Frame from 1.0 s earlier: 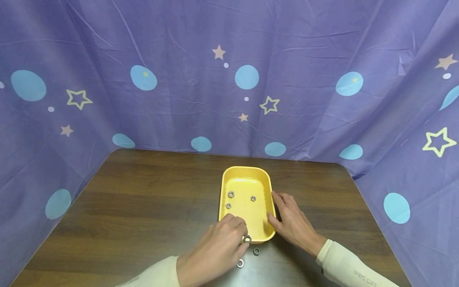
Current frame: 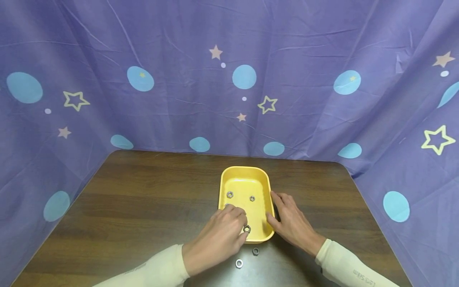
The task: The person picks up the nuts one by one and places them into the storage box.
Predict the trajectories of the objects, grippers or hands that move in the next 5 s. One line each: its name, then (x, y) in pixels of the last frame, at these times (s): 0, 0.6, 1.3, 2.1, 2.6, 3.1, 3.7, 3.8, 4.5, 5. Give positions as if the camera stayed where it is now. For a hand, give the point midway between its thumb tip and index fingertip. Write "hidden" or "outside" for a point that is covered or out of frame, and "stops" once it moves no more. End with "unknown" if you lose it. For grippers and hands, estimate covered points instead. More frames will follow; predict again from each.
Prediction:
dark metal hex nut: (247, 229) (250, 225) (250, 219) (249, 213) (249, 212) (252, 209) (255, 206) (255, 206) hidden hidden
left hand: (240, 229) (243, 224) (242, 219) (240, 213) (240, 212) (243, 209) (245, 208) stops

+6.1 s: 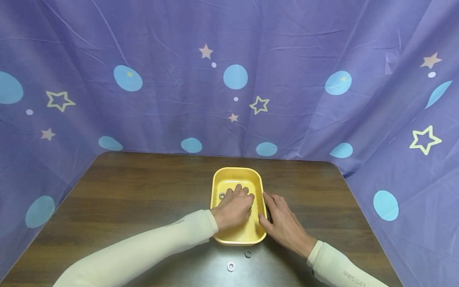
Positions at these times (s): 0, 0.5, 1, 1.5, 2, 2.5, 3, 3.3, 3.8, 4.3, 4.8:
left hand: (243, 206) (240, 207) (237, 208) (238, 207) (235, 207) (227, 207) (222, 204) (217, 203) (211, 200) stops

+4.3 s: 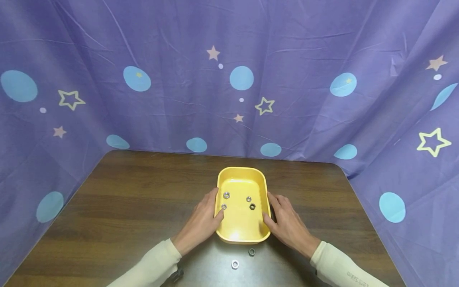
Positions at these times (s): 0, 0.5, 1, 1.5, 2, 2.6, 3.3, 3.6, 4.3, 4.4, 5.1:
right hand: (260, 203) (260, 204) (255, 215) (253, 223) (249, 229) (245, 236) (239, 246) (238, 253) (234, 265) stops

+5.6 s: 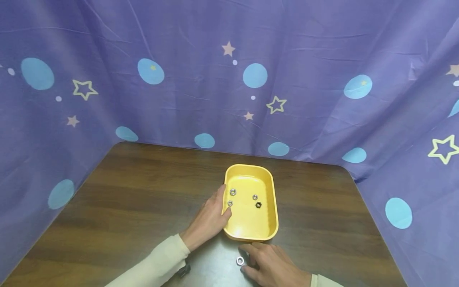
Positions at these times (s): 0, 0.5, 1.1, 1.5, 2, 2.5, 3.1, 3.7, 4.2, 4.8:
silver hex nut: (240, 261) (240, 261) (241, 259) (242, 264) (247, 259) (250, 250) (249, 239) (249, 229) (248, 221) (244, 216)
right hand: (236, 263) (236, 265) (238, 264) (238, 268) (242, 263) (246, 254) (245, 242) (246, 232) (244, 224) (241, 218)

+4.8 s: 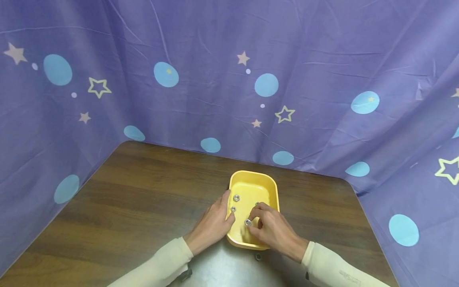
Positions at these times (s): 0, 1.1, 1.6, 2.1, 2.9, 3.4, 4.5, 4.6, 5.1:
right hand: (245, 225) (239, 226) (237, 225) (236, 225) (239, 220) (245, 220) (262, 216) (264, 215) (269, 210)

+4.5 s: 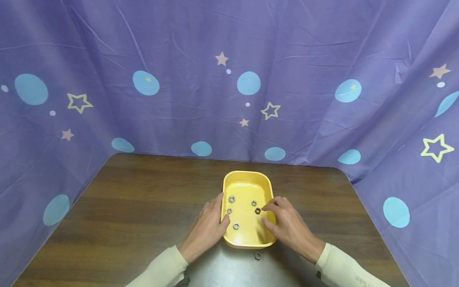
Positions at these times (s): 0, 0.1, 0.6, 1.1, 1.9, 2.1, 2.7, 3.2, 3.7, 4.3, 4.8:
left hand: (220, 204) (219, 204) (219, 204) (218, 208) (216, 222) (215, 226) (217, 242) (226, 255) (240, 263) (249, 265) (253, 263)
right hand: (258, 215) (260, 214) (265, 208) stops

